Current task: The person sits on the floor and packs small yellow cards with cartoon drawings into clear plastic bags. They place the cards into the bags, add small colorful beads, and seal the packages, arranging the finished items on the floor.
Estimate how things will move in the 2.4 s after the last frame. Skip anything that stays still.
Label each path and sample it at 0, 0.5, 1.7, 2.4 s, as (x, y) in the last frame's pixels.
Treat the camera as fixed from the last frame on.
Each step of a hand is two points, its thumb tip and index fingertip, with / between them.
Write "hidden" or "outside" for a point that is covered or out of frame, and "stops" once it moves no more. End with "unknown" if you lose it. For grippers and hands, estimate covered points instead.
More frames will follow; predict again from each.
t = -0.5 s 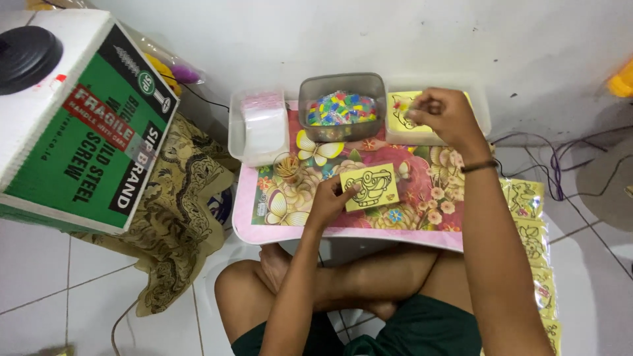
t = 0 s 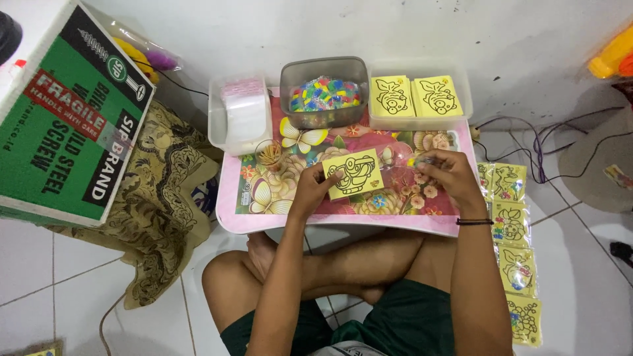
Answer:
small clear plastic bag with colorful beads: (404, 166) (389, 173) (373, 182) (374, 183)
right hand: (419, 167)/(418, 160) (385, 174)/(389, 168) (367, 182)/(366, 176) (359, 178)/(364, 180)

